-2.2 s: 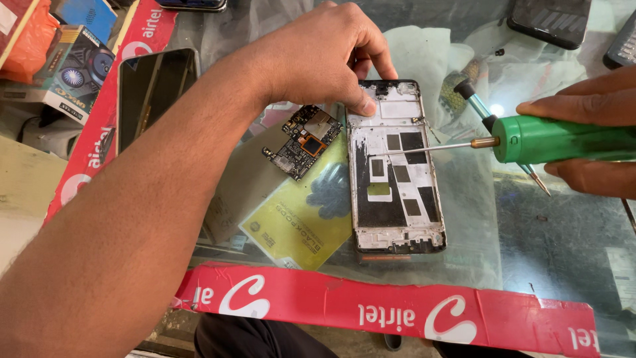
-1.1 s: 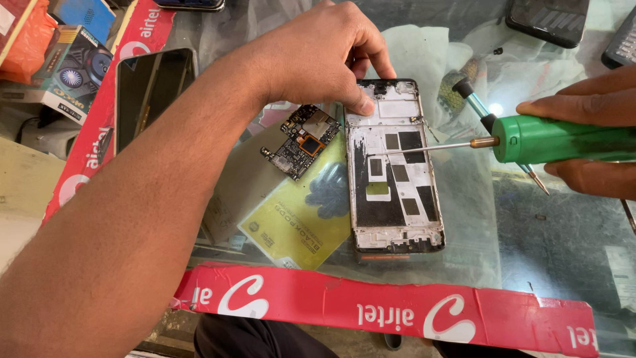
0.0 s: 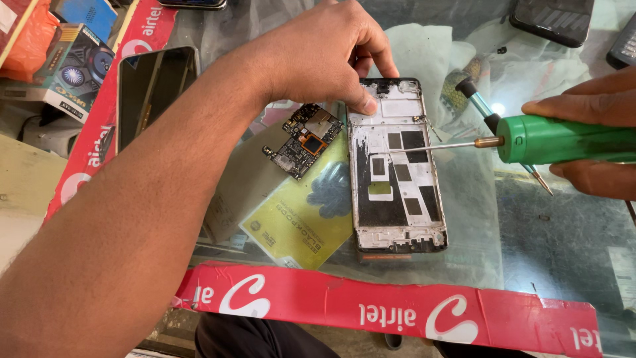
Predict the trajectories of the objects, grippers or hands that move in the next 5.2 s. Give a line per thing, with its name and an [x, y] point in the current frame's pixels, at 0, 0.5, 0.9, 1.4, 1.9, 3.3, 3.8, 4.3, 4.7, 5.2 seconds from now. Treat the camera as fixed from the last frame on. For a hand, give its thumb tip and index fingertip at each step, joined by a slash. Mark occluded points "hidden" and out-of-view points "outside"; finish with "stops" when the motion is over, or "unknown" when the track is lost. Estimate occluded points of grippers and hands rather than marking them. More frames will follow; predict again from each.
right hand: [570, 168]/[536, 120] [567, 168]/[534, 128] [562, 159]/[527, 109] [569, 161]/[538, 114] [565, 159]/[535, 109] [563, 163]/[535, 114] [565, 166]/[537, 117] [568, 161]/[542, 114] [568, 165]/[542, 116] [569, 163]/[535, 113]

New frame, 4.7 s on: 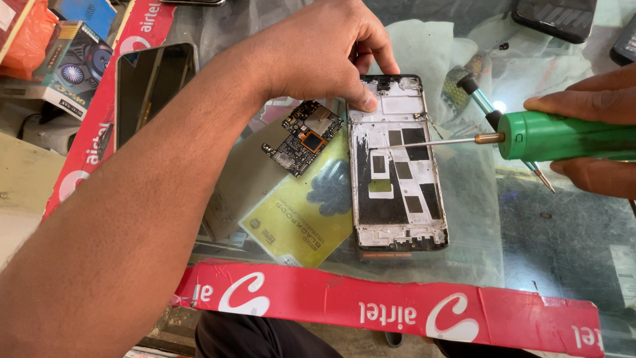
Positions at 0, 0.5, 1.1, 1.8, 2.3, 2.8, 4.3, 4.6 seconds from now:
green electric tool with metal shaft: [547, 136] [548, 136] [543, 133] [568, 84] [552, 64] [557, 53] [597, 111] [586, 110]
small phone circuit board: [304, 137] [304, 137] [304, 137] [304, 137] [314, 136] [368, 103] [400, 126] [405, 126]
disassembled phone chassis: [396, 163] [396, 163] [395, 163] [390, 162] [390, 162] [390, 162] [413, 189] [417, 190]
left hand: [367, 111]/[389, 74] [367, 112]/[390, 75] [366, 111]/[389, 73] [378, 53]/[396, 26] [313, 141]/[289, 112] [373, 82]/[390, 53] [376, 125]/[425, 97] [379, 123]/[405, 93]
right hand: [569, 163]/[543, 113] [570, 161]/[537, 110] [563, 159]/[533, 107] [566, 115]/[546, 54] [553, 101]/[546, 36] [543, 86]/[548, 22] [585, 137]/[566, 92] [596, 136]/[578, 85]

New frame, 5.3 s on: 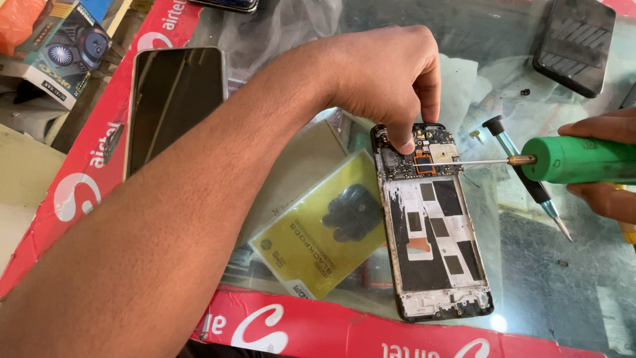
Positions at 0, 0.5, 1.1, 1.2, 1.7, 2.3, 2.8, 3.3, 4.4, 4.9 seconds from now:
green electric tool with metal shaft: [571, 160] [563, 163] [558, 162] [558, 162] [555, 162] [551, 161] stops
right hand: [578, 176]/[569, 126] [575, 187]/[563, 131] [566, 183]/[556, 134] [568, 183]/[557, 133] [564, 182]/[552, 132] [563, 181]/[550, 132] [557, 176]/[549, 127] [561, 180]/[548, 131] [557, 183]/[541, 137] [562, 183]/[546, 134]

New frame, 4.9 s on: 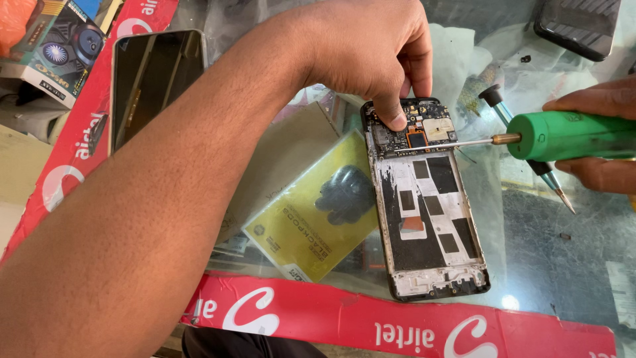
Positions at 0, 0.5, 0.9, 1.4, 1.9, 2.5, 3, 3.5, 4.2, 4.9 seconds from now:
green electric tool with metal shaft: [558, 136] [560, 133] [559, 135] [558, 134] [558, 134] [555, 135] [558, 135] [563, 130] [555, 128] [534, 125]
small phone circuit board: [410, 127] [411, 127] [410, 127] [410, 128] [410, 127] [410, 128] [411, 127] [411, 127] [404, 125] [396, 122]
disassembled phone chassis: [423, 198] [423, 198] [423, 198] [422, 199] [422, 199] [422, 198] [423, 198] [423, 198] [416, 193] [408, 185]
left hand: [392, 129]/[419, 97] [392, 129]/[419, 99] [392, 131]/[419, 97] [390, 130]/[417, 98] [393, 132]/[420, 98] [391, 131]/[419, 95] [391, 133]/[417, 99] [391, 131]/[420, 98] [381, 121]/[413, 94] [207, 78]/[115, 2]
right hand: [571, 158]/[553, 107] [572, 153]/[557, 100] [576, 156]/[557, 103] [570, 157]/[555, 104] [566, 156]/[550, 102] [565, 156]/[551, 107] [572, 156]/[558, 103] [575, 155]/[560, 97] [558, 155]/[539, 94] [540, 148]/[519, 104]

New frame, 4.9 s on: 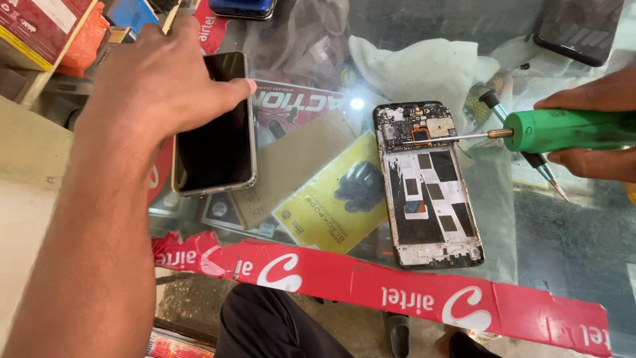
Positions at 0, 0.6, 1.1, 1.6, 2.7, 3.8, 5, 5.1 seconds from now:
green electric tool with metal shaft: [553, 130] [549, 129] [547, 128] [544, 129] [569, 136] [566, 134] stops
smartphone in clear case: [214, 127] [210, 121] [202, 118] [197, 116] [201, 102] stops
left hand: [244, 91]/[174, 31] [244, 99]/[187, 79] [243, 94]/[180, 79] [237, 96]/[188, 63] [401, 130]/[412, 103] stops
right hand: [560, 152]/[536, 110] [558, 149]/[533, 110] [563, 147]/[537, 111] [553, 156]/[528, 113] [579, 159]/[558, 104] [579, 157]/[554, 106] stops

